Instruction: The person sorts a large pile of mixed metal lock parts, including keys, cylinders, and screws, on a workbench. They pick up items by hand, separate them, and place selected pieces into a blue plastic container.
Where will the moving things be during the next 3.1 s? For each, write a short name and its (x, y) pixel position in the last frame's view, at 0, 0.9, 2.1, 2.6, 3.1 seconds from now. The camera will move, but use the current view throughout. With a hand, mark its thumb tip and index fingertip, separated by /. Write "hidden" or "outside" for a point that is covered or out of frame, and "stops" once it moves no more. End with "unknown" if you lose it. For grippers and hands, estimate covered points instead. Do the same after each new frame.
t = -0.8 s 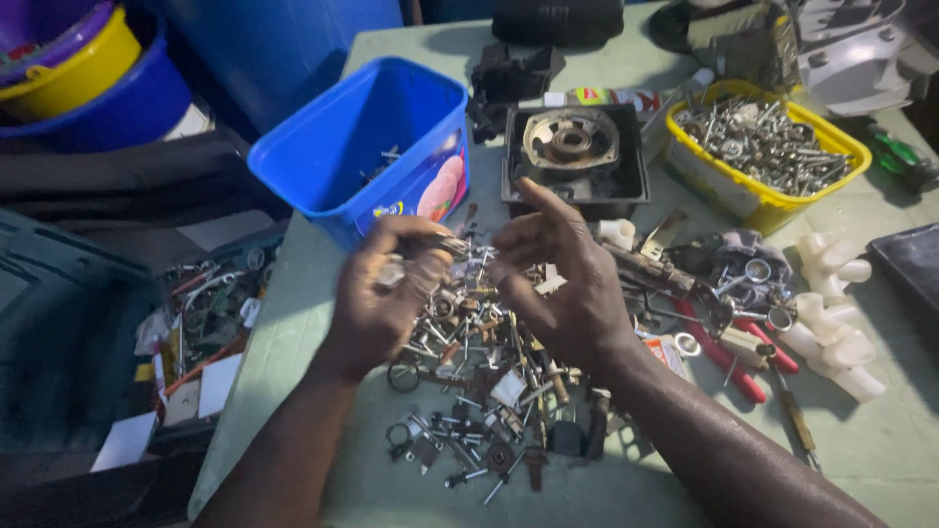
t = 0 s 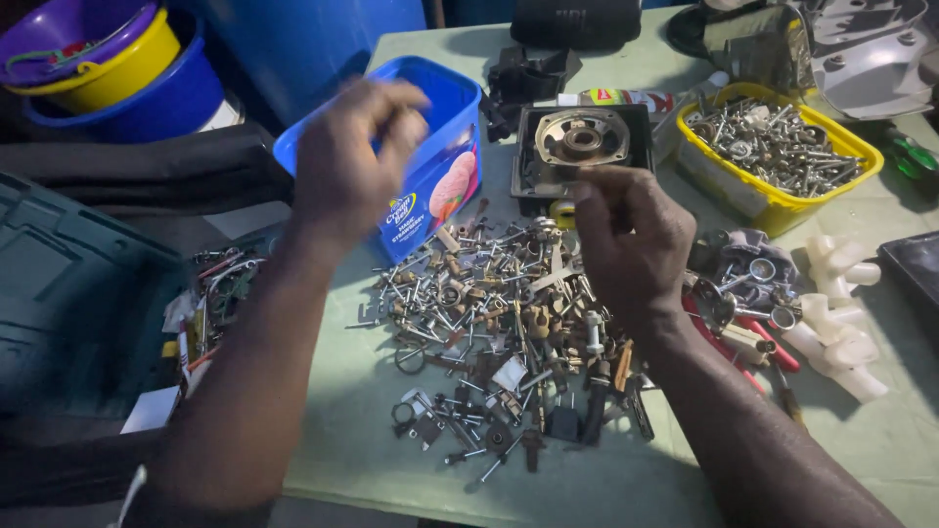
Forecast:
small silver screws: hidden hidden (470, 291) (446, 268) (437, 285)
small pale metal lock part: hidden hidden (591, 290) (604, 272) hidden
left hand: (412, 118)/(424, 105) (463, 287)/(472, 277) (466, 292)/(453, 292) (443, 277)/(446, 260) (444, 294)/(451, 289)
right hand: (585, 186)/(585, 182) (597, 225)/(591, 216) (566, 290)/(546, 279) (572, 264)/(560, 263) (585, 255)/(570, 248)

